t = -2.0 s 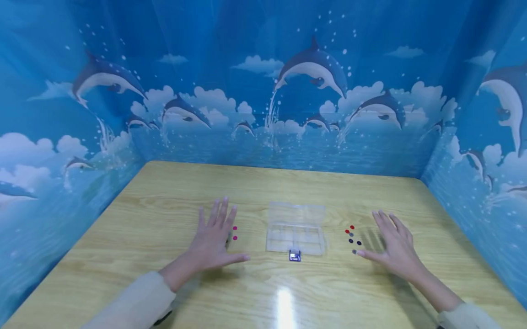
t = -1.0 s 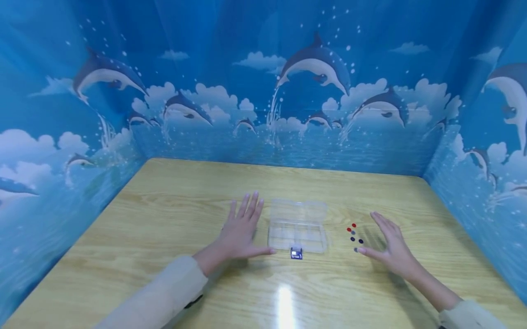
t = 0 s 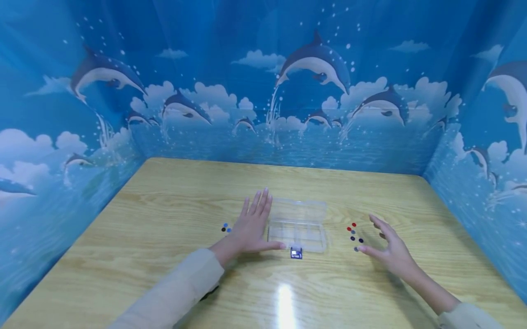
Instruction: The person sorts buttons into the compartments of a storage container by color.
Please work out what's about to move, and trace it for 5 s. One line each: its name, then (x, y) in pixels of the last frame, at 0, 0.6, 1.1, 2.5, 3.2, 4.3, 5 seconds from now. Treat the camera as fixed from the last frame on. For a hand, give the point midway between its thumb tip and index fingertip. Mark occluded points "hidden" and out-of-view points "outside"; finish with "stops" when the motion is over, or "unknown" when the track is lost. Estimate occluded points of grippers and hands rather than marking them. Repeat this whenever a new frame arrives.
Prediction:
right hand: (364, 230) (363, 234) (361, 240) (356, 247) stops

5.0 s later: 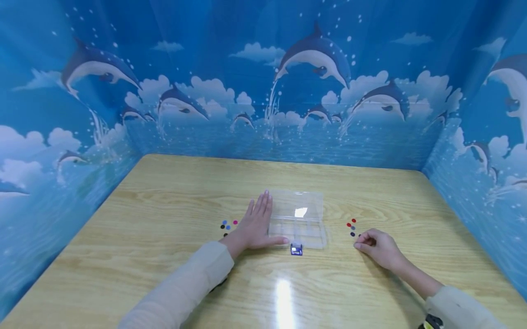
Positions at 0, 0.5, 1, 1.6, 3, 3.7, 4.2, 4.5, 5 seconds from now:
small gray button: (355, 244) (356, 241) (354, 238) (347, 231) (321, 221) (306, 216) (296, 214) (291, 213) (282, 214)
right hand: (357, 246) (359, 243) (357, 239) (350, 233) (323, 222) (308, 217) (298, 215) (292, 214) (285, 215)

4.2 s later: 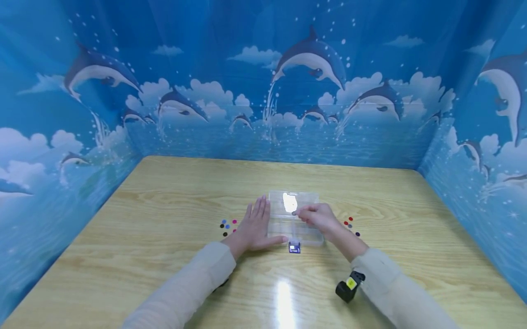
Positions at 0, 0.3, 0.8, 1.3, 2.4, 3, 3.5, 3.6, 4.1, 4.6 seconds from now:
small gray button: (294, 213) (288, 212) (280, 213) (276, 216) (272, 221) stops
right hand: (296, 214) (290, 212) (283, 213) (278, 215) (278, 214) (293, 212) (301, 217) (302, 218) (309, 219) (318, 220)

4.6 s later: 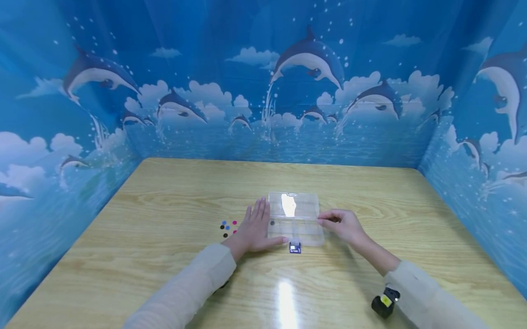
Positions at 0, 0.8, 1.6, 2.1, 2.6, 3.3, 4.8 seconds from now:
right hand: (318, 220) (332, 220) (346, 218) (356, 216) (360, 215) (353, 217) (350, 225)

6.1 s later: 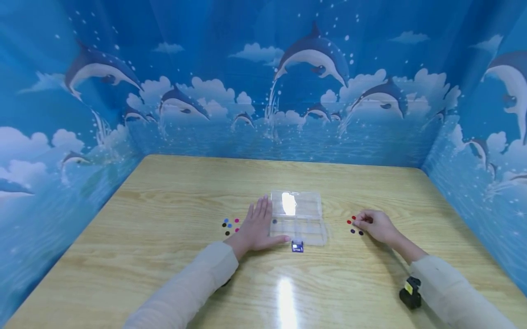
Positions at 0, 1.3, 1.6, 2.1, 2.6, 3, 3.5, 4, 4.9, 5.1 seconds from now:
small gray button: (354, 223) (354, 219) (352, 217) (347, 217) (343, 218) (336, 216) (330, 215) (323, 212) (309, 210) (306, 210)
right hand: (355, 224) (358, 218) (355, 217) (351, 219) (345, 218) (339, 217) (334, 215) (327, 212) (313, 210) (309, 210)

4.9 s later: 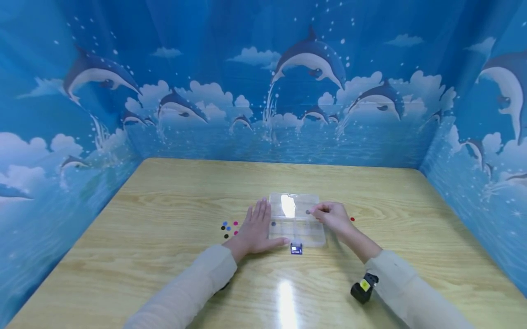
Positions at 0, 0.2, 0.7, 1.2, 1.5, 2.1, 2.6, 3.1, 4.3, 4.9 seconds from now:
small gray button: (308, 212) (305, 212) (297, 212) (288, 214) (285, 215) (282, 217) (278, 221) (278, 221) (274, 224) (274, 224)
right hand: (311, 212) (308, 212) (299, 212) (291, 213) (287, 215) (283, 216) (280, 219) (279, 220) (291, 213) (300, 216)

